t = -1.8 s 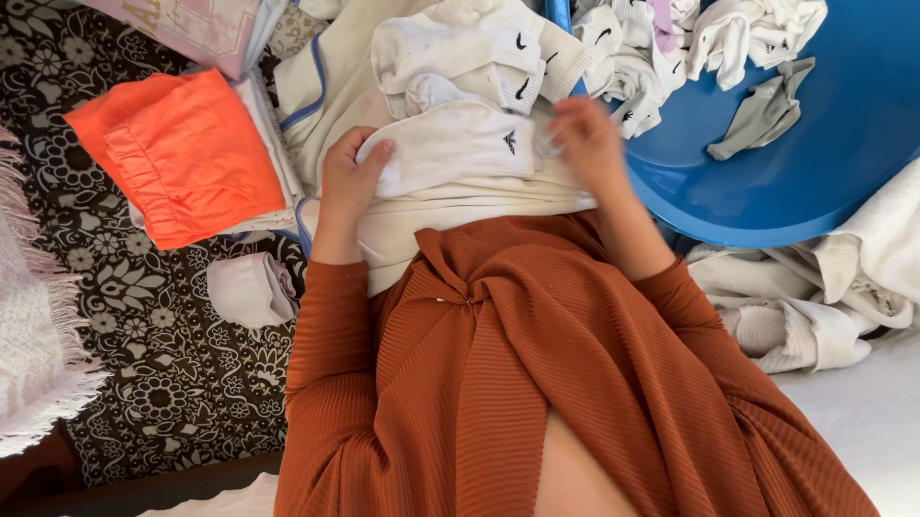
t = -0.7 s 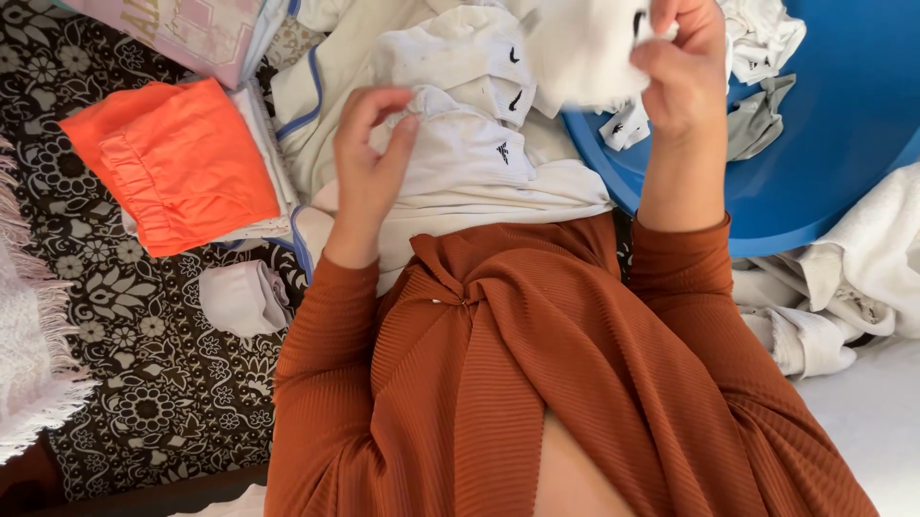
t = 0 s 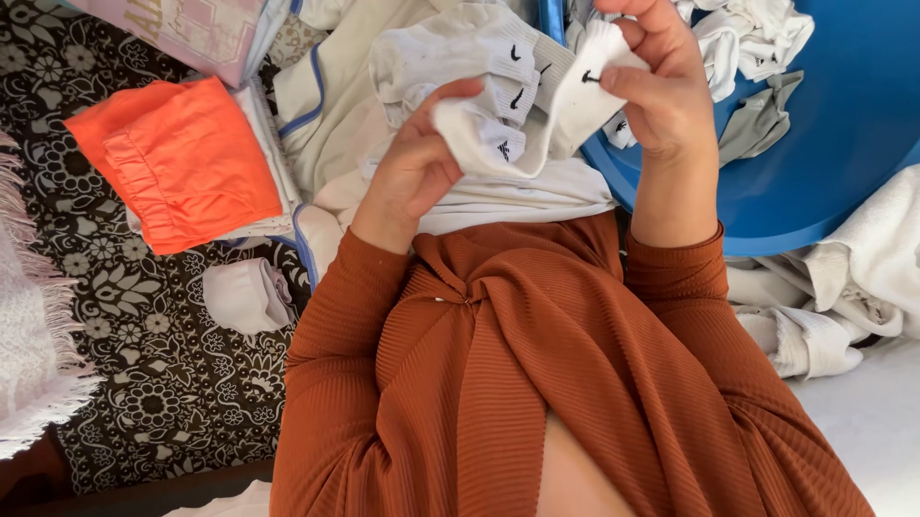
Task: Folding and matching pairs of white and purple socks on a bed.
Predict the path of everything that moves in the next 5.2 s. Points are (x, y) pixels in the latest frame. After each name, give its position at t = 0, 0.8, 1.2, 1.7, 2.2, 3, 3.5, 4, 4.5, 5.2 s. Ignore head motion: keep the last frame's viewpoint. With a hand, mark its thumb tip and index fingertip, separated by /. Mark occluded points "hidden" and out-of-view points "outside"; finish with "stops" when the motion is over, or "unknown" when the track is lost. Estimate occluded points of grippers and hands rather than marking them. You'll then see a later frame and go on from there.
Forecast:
white Nike ankle sock: (539, 129) (466, 159) stops
white Nike ankle sock: (457, 47) (457, 47) (459, 33) (402, 13) (446, 44) (494, 66) (490, 97) (529, 69) (479, 60) (470, 59)
left hand: (458, 152)/(473, 84) (395, 92)/(393, 70) (401, 42)/(397, 38) (358, 29)/(356, 32) (404, 39)/(406, 42) (430, 68)/(432, 45) (423, 73)/(423, 75) (496, 178)/(491, 89) (371, 46)/(380, 47) (391, 142)/(385, 134)
right hand: (605, 78)/(606, 11) (524, 96)/(536, 86) (563, 73)/(585, 52) (568, 57)/(573, 40) (498, 75)/(504, 37) (546, 61)/(543, 41) (570, 49)/(566, 40) (595, 25)/(578, 6) (586, 15)/(573, 26) (545, 146)/(547, 141)

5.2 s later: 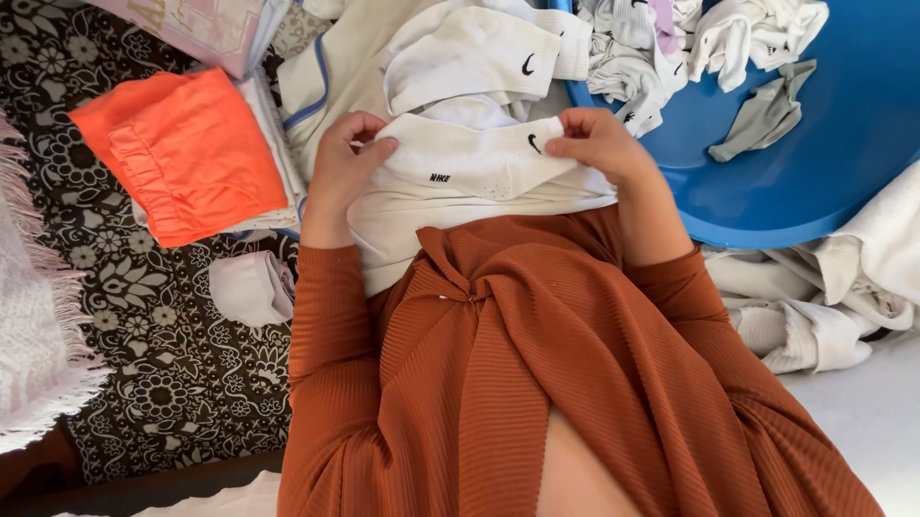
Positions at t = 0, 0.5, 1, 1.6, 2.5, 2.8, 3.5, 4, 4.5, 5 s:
white Nike ankle sock: (471, 155) (475, 135) (477, 136) (468, 145) (471, 143) (491, 160) (506, 153) (506, 170) (504, 150) (509, 158)
left hand: (394, 143)/(387, 134) (369, 134)/(367, 128) (369, 164)/(395, 152) (391, 161)/(378, 168) (406, 145)/(415, 146) (459, 135)/(489, 124) (491, 182)/(519, 139) (488, 177)/(517, 138) (480, 180)/(499, 118) (473, 184)/(502, 118)
right hand: (549, 146)/(551, 141) (568, 114)/(558, 104) (583, 122)/(571, 127) (538, 121)/(544, 123) (517, 136)/(519, 124) (496, 200)/(499, 192) (498, 153)/(505, 146) (526, 139)/(533, 142) (502, 160)/(507, 154) (543, 133)/(545, 131)

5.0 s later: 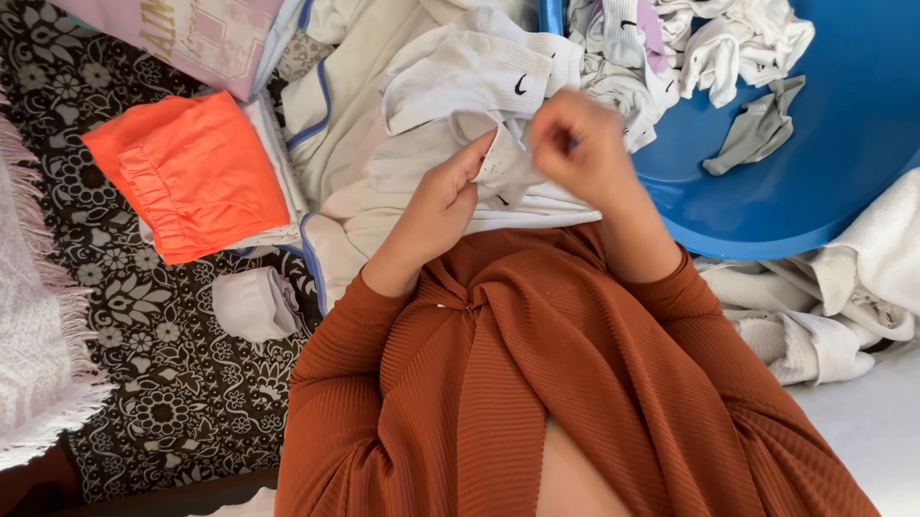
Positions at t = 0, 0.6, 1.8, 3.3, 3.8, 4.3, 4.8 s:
white Nike ankle sock: (503, 165) (488, 153) (496, 165) (495, 147) (483, 127) (464, 75) (465, 68)
left hand: (470, 192)/(498, 128) (468, 193)/(492, 118) (459, 194)/(472, 101) (492, 93)/(471, 99) (408, 64)/(415, 61) (375, 60)/(374, 65) (395, 84)/(379, 87)
right hand: (538, 142)/(539, 140) (505, 166)/(512, 164) (567, 137)/(578, 139) (474, 230)/(461, 196) (559, 151)/(561, 149) (544, 80)/(541, 61) (531, 56)/(542, 39)

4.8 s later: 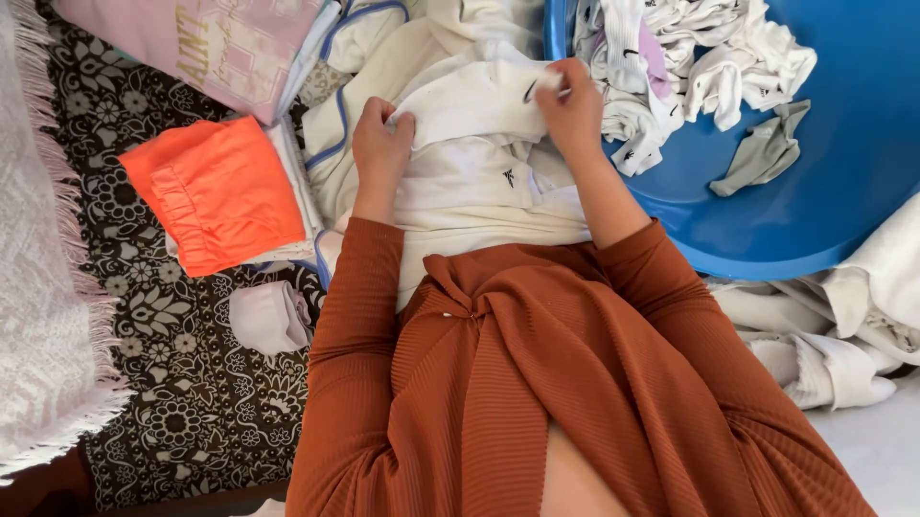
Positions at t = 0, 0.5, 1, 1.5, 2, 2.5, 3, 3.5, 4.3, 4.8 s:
white Nike ankle sock: (474, 101) (470, 109) (460, 117) hidden hidden hidden hidden hidden (472, 158) (472, 158)
white Nike ankle sock: hidden hidden (465, 114) (455, 165) (465, 142) (461, 143) (463, 142) (459, 140) (497, 117) (477, 75)
left hand: (408, 115)/(393, 118) (414, 125)/(403, 127) (414, 139)/(408, 112) (407, 118)/(389, 116) (392, 117)/(374, 127) (389, 154)/(394, 130) (383, 155)/(395, 125) (381, 150)/(392, 130) (402, 158)/(408, 140) (417, 114)/(420, 104)
right hand: (536, 90)/(547, 74) (532, 106)/(542, 92) (507, 114)/(505, 96) (547, 238)/(533, 241) (576, 183)/(558, 184) (571, 153)/(555, 155) (529, 169)/(527, 141) (534, 174)/(516, 150) (553, 102)/(547, 101) (602, 72)/(608, 63)

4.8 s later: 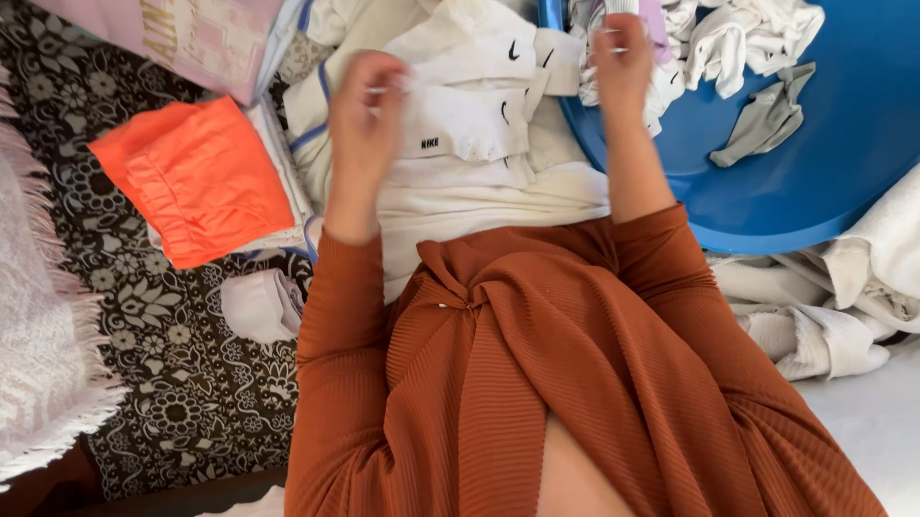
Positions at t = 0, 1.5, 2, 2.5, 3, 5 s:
long white Nike crew sock: hidden outside (562, 71) (473, 78) (492, 140) (487, 145)
left hand: (400, 87)/(403, 76) (570, 427)/(639, 425) (501, 91)/(500, 89) (321, 70)/(336, 62) (399, 120)/(400, 121) (358, 77)/(382, 64)
right hand: (599, 32)/(606, 22) (665, 7)/outside (683, 1)/outside (611, 23)/(598, 31) (591, 87)/(599, 85) unknown

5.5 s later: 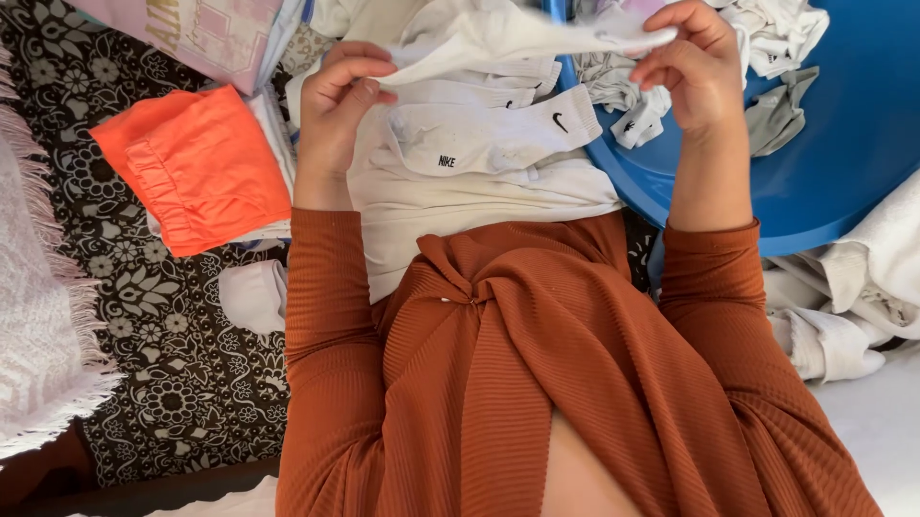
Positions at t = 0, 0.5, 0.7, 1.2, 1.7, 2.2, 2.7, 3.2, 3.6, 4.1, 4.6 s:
long white Nike crew sock: (492, 136) (492, 136) (491, 133) (509, 106) (490, 114) (475, 29) (489, 27) (494, 25) outside (466, 24) (468, 23)
long white Nike crew sock: (510, 39) (489, 48) (485, 43) (485, 43) (485, 43) hidden hidden hidden hidden hidden hidden
left hand: (373, 78)/(389, 69) (386, 68)/(398, 50) (380, 80)/(370, 79) (381, 100)/(380, 103) (323, 102)/(328, 101) outside/(352, 6) (389, 28)/(389, 49) (384, 30)/(382, 50) (261, 9)/outside (356, 35)/(353, 28) (426, 66)/(407, 14)
right hand: (660, 37)/(654, 23) (595, 57)/(602, 35) (582, 91)/(595, 82) (631, 82)/(623, 67) (651, 52)/(647, 68) outside outside/(577, 17) outside outside outside (458, 103)/(466, 34)

